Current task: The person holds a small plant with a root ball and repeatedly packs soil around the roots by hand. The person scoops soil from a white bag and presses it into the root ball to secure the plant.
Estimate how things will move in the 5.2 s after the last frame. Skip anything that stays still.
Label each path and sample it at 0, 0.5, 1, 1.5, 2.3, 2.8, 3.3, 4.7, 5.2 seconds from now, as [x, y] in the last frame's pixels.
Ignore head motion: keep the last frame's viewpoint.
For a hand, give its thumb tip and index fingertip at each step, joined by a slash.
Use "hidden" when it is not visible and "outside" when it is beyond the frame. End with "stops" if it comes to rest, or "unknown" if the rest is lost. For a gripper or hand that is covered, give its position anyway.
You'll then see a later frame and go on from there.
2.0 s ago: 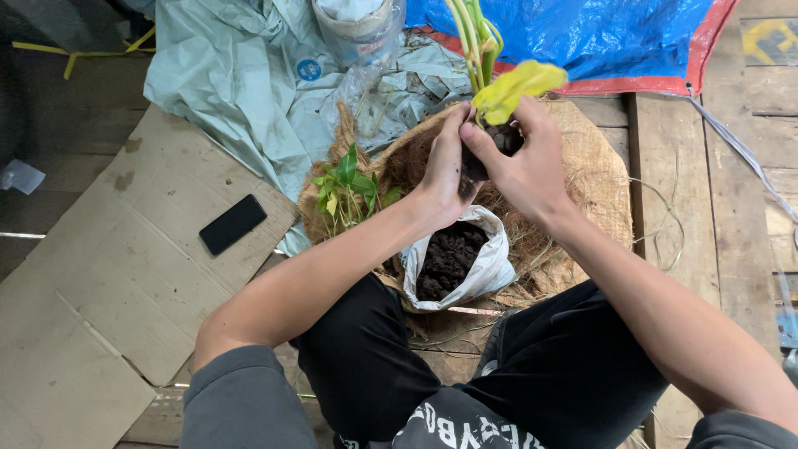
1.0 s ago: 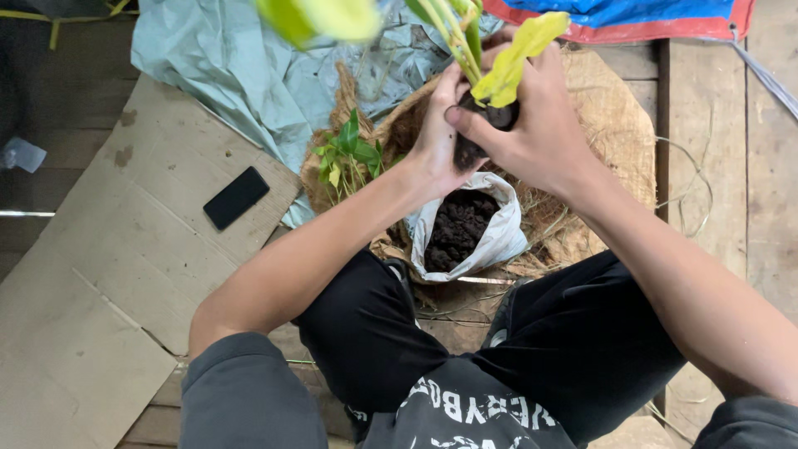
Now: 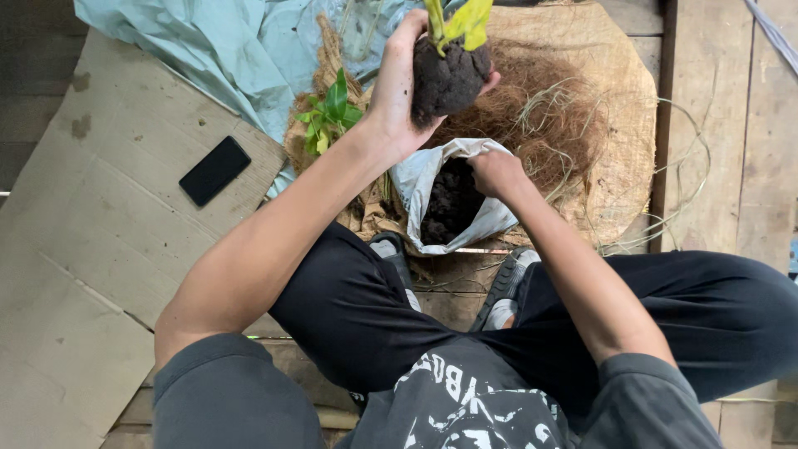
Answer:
leafy plant with soil root ball: [449, 60] [438, 61] [437, 59] [417, 33] [438, 50] [434, 51] [434, 47] [460, 76] [464, 80]
small clump of dark soil: hidden hidden [480, 118] [524, 66] [504, 119] [509, 101] [507, 110] hidden hidden
left hand: [427, 9]/[474, 31] [413, 11]/[465, 33] [410, 12]/[454, 28] outside [416, 1]/[461, 23] [414, 6]/[456, 26] outside/[455, 21] [453, 30]/[497, 54] [462, 28]/[506, 54]
right hand: [478, 173]/[475, 169] [477, 180]/[475, 166] [479, 123]/[469, 110] [542, 49]/[512, 46] [503, 124]/[494, 113] [517, 102]/[509, 82] [509, 125]/[502, 108] [506, 90]/[499, 59] [512, 100]/[509, 74]

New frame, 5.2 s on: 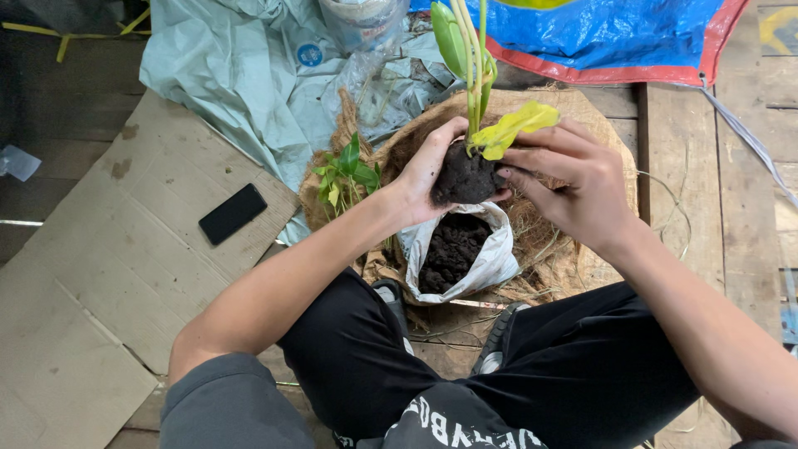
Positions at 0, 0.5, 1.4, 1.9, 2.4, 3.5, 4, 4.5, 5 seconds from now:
leafy plant with soil root ball: [469, 157] [467, 159] [465, 161] [464, 160] [462, 159] [458, 149] stops
left hand: [468, 118]/[504, 139] [469, 123]/[499, 142] [461, 119]/[494, 137] [462, 118]/[490, 137] [457, 108]/[478, 128] [445, 107]/[484, 129] [442, 106]/[485, 125] [446, 115]/[477, 133] [449, 113]/[483, 131]
right hand: [508, 175]/[505, 155] [497, 197]/[490, 169] [496, 193]/[499, 154] [489, 201]/[495, 154] [493, 193]/[493, 154] [488, 193]/[487, 163] [482, 193]/[485, 148] [476, 200]/[480, 166] [476, 204]/[478, 163]

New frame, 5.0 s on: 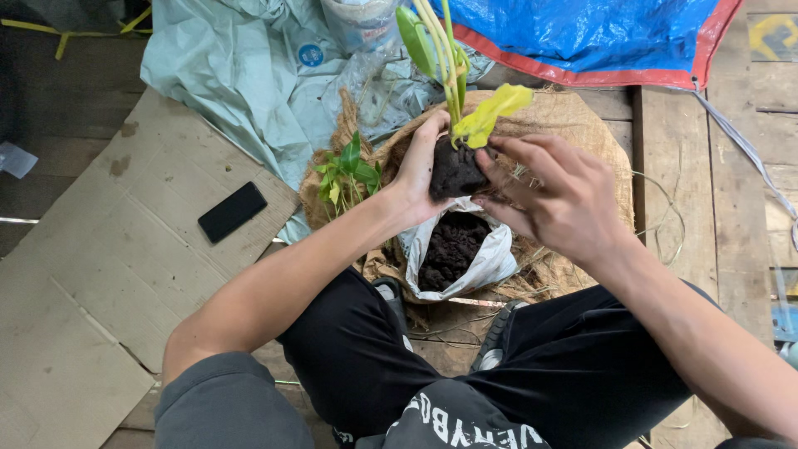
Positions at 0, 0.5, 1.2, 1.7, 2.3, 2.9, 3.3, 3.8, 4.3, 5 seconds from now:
leafy plant with soil root ball: [458, 151] [460, 151] [459, 155] [470, 165] [477, 173] [470, 162] [475, 164] [478, 166] [474, 168] [469, 169]
left hand: [448, 113]/[481, 131] [445, 112]/[479, 125] [447, 116]/[484, 141] [465, 125]/[505, 152] [482, 133]/[511, 158] [471, 118]/[508, 144] [474, 118]/[507, 142] [480, 122]/[516, 143] [474, 122]/[510, 141] [469, 122]/[501, 157]
right hand: [475, 203]/[477, 163] [477, 202]/[475, 162] [485, 203]/[483, 167] [504, 186]/[507, 164] [501, 186]/[504, 163] [504, 197]/[504, 151] [506, 203]/[505, 152] [502, 201]/[501, 167] [507, 219]/[503, 165] [502, 222]/[499, 166]

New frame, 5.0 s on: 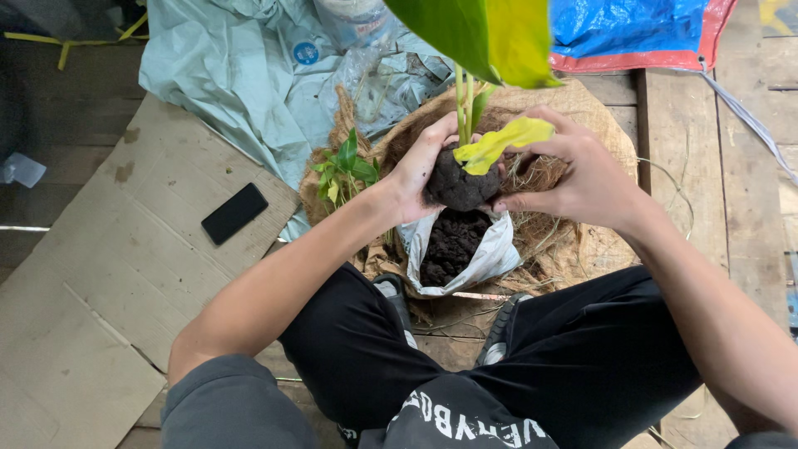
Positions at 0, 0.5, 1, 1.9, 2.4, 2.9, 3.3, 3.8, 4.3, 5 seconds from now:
leafy plant with soil root ball: [464, 160] [462, 152] [460, 139] [459, 139] [471, 149] [475, 154] [474, 151] [475, 157] [478, 159] [481, 164]
left hand: [464, 111]/[498, 146] [455, 113]/[483, 132] [443, 97]/[490, 114] [443, 95]/[490, 122] [462, 105]/[500, 129] [468, 113]/[512, 135] [469, 115]/[509, 145] [473, 120]/[513, 148] [479, 119]/[513, 148] [488, 127]/[514, 153]
right hand: [499, 214]/[495, 156] [488, 201]/[489, 139] [481, 189]/[488, 123] [499, 178]/[493, 148] [509, 175]/[507, 134] [507, 177]/[510, 139] [499, 170]/[496, 129] [506, 171]/[504, 159] [511, 176]/[501, 142] [515, 166]/[506, 153]

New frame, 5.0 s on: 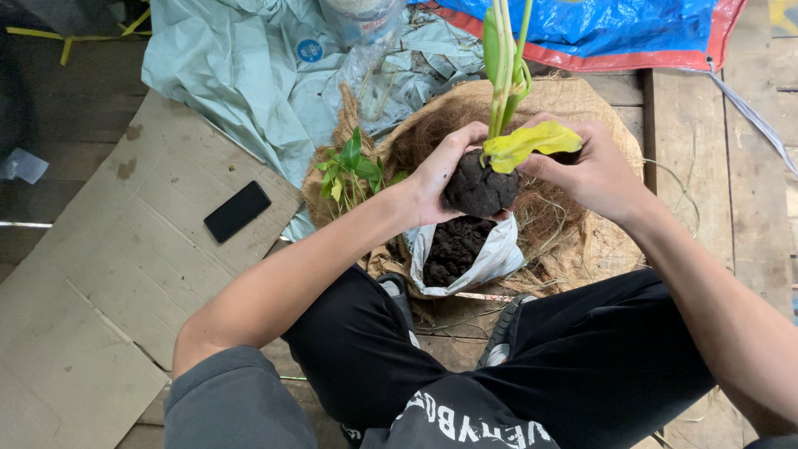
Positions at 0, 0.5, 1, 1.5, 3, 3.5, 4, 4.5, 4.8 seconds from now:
leafy plant with soil root ball: [484, 165] [483, 165] [480, 162] [458, 146] [458, 151] [460, 150] [460, 150] [458, 152] [477, 150]
left hand: [491, 128]/[517, 153] [490, 128]/[514, 153] [484, 125]/[511, 155] [449, 107]/[490, 136] [452, 113]/[490, 135] [455, 111]/[489, 137] [455, 114]/[487, 137] [454, 116]/[486, 132] [458, 110]/[498, 137]
right hand: [517, 166]/[508, 154] [513, 159]/[500, 152] [525, 144]/[509, 137] [533, 131]/[543, 105] [483, 177]/[487, 152] [486, 176]/[489, 145] [482, 179]/[485, 148] [483, 178]/[484, 148] [476, 172]/[484, 99]

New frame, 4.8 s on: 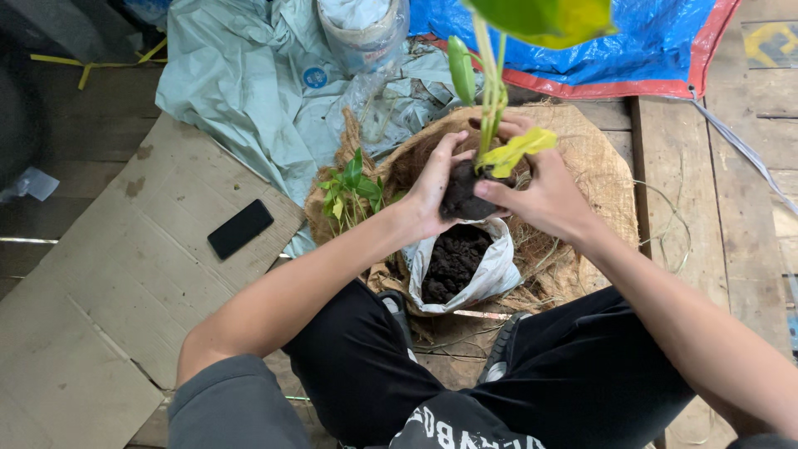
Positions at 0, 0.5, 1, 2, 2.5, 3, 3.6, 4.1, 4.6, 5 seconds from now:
leafy plant with soil root ball: [476, 172] [499, 165] [507, 145] [495, 155] [495, 150] [500, 150] [498, 159] [514, 149] [499, 154] [499, 156]
left hand: [458, 135]/[496, 160] [431, 127]/[476, 130] [428, 113]/[477, 113] [427, 121]/[466, 119] [441, 109]/[501, 120] [438, 105]/[495, 126] [433, 116]/[481, 124] [431, 112]/[485, 112] [437, 112]/[499, 121] [441, 116]/[506, 121]
right hand: [476, 192]/[482, 125] [464, 167]/[466, 156] [479, 137]/[481, 138] [459, 158]/[468, 153] [471, 153]/[475, 137] [484, 170]/[483, 135] [470, 184]/[466, 159] [484, 156]/[490, 133] [463, 175]/[472, 141] [461, 173]/[471, 136]

